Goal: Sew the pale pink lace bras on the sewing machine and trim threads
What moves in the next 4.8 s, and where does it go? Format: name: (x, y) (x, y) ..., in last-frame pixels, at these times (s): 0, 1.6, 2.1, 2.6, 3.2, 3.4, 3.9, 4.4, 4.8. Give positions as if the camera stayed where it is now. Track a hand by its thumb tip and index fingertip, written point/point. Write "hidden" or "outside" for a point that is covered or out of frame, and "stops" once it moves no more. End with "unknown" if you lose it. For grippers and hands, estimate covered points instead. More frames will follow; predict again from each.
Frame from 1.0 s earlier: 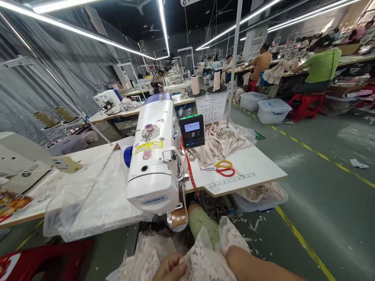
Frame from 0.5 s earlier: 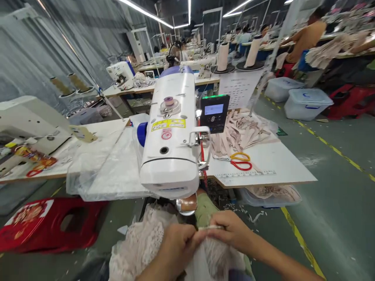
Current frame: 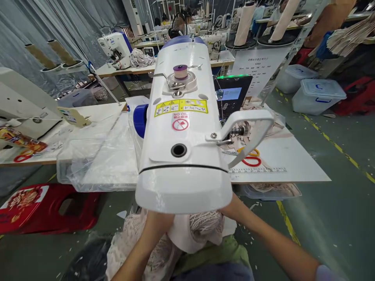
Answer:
pale pink lace bra: (200, 228) (208, 227) (208, 235) (209, 244) (199, 220) (199, 223) (200, 226) (197, 220) (212, 212)
translucent white plastic bag: (130, 129) hidden hidden (119, 132) stops
right hand: (197, 196)/(200, 201) (231, 234)/(238, 243) unknown

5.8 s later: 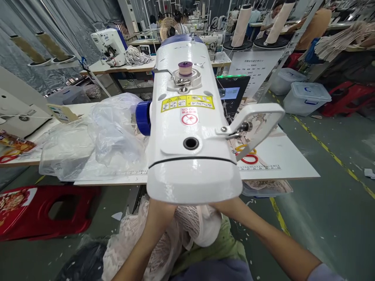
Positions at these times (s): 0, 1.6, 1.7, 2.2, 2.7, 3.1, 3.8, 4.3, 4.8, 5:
pale pink lace bra: (198, 223) (210, 217) (229, 209) (213, 207) (213, 207) (213, 207) hidden hidden hidden hidden
pale pink lace bra: hidden hidden hidden (149, 249) (155, 271) (194, 263) (210, 248) (200, 234) (197, 231) (199, 228)
left hand: (178, 194)/(181, 203) (174, 209)/(174, 195) (178, 213)/(181, 198) (124, 267)/outside (134, 263)/outside (171, 237)/(175, 243) (205, 229)/(200, 230) (179, 197)/(178, 198) (174, 197)/(170, 202) (174, 196)/(171, 199)
right hand: (194, 194)/(203, 205) (222, 198)/(230, 210) (232, 193)/(240, 204) (195, 215)/(193, 207) outside outside (208, 233)/(207, 229) (192, 194)/(202, 199) (198, 212)/(194, 199) (213, 233)/(206, 229)

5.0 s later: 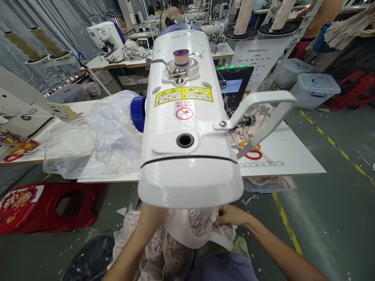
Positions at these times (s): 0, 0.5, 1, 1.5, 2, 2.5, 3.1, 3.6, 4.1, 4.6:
pale pink lace bra: (200, 225) (212, 221) (225, 232) (204, 217) (200, 227) (205, 220) (218, 207) (211, 239) (202, 226) (202, 218)
left hand: (174, 193)/(171, 196) (174, 193)/(170, 201) (220, 257)/(212, 255) (186, 188)/(180, 179) (162, 186)/(161, 189) (171, 180)/(172, 179) (166, 192)/(169, 191) (194, 211)/(188, 221) (176, 192)/(174, 191) (185, 220)/(173, 196)
right hand: (214, 230)/(208, 225) (236, 219)/(232, 229) (224, 259)/(212, 257) (199, 194)/(202, 195) (200, 190)/(206, 191) (216, 190)/(202, 182) (238, 185)/(232, 186) (200, 211)/(203, 219) (195, 191)/(205, 196) (210, 194)/(215, 202)

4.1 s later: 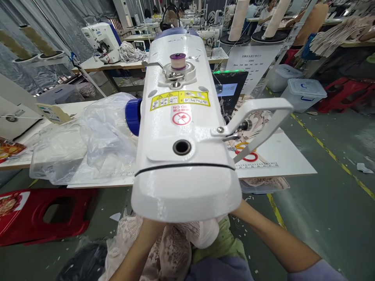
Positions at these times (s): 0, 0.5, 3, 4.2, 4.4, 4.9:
pale pink lace bra: (199, 231) (199, 222) (214, 203) hidden hidden hidden
pale pink lace bra: hidden hidden (221, 257) (198, 235) (193, 228) (204, 221)
left hand: (172, 196)/(170, 195) (182, 225)/(169, 201) (200, 243)/(192, 254) (173, 201)/(168, 205) (173, 200)/(169, 206) (168, 197)/(169, 204)
right hand: (192, 194)/(202, 200) (207, 197)/(212, 205) outside/(241, 271) (196, 197)/(199, 199) (205, 235)/(191, 213) (226, 222)/(235, 225)

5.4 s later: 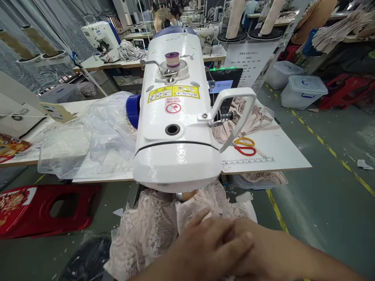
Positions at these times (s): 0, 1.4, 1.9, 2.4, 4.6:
pale pink lace bra: (211, 211) (206, 223) (205, 222) (196, 210) (200, 213)
left hand: (237, 269)/(246, 246) (162, 181)/(159, 187) unknown

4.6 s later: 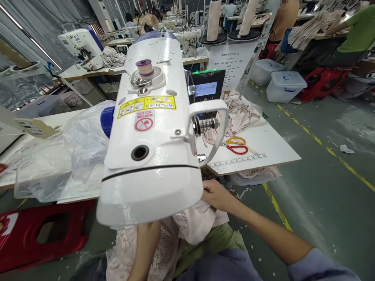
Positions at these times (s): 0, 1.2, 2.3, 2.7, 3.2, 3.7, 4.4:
pale pink lace bra: (198, 220) (208, 202) (205, 200) hidden hidden hidden hidden
pale pink lace bra: hidden (155, 238) (203, 255) (205, 246) (195, 236) (193, 232) (205, 225)
left hand: (161, 201)/(156, 194) (162, 234)/(158, 221) (185, 234)/(184, 243) (197, 221)/(188, 237) (168, 200)/(163, 203) (162, 201)/(163, 206) (174, 220)/(175, 209)
right hand: (190, 190)/(203, 198) (215, 194)/(214, 183) outside/(206, 278) (200, 222)/(203, 225) (184, 195)/(200, 196) (201, 232)/(194, 222) (227, 222)/(223, 232)

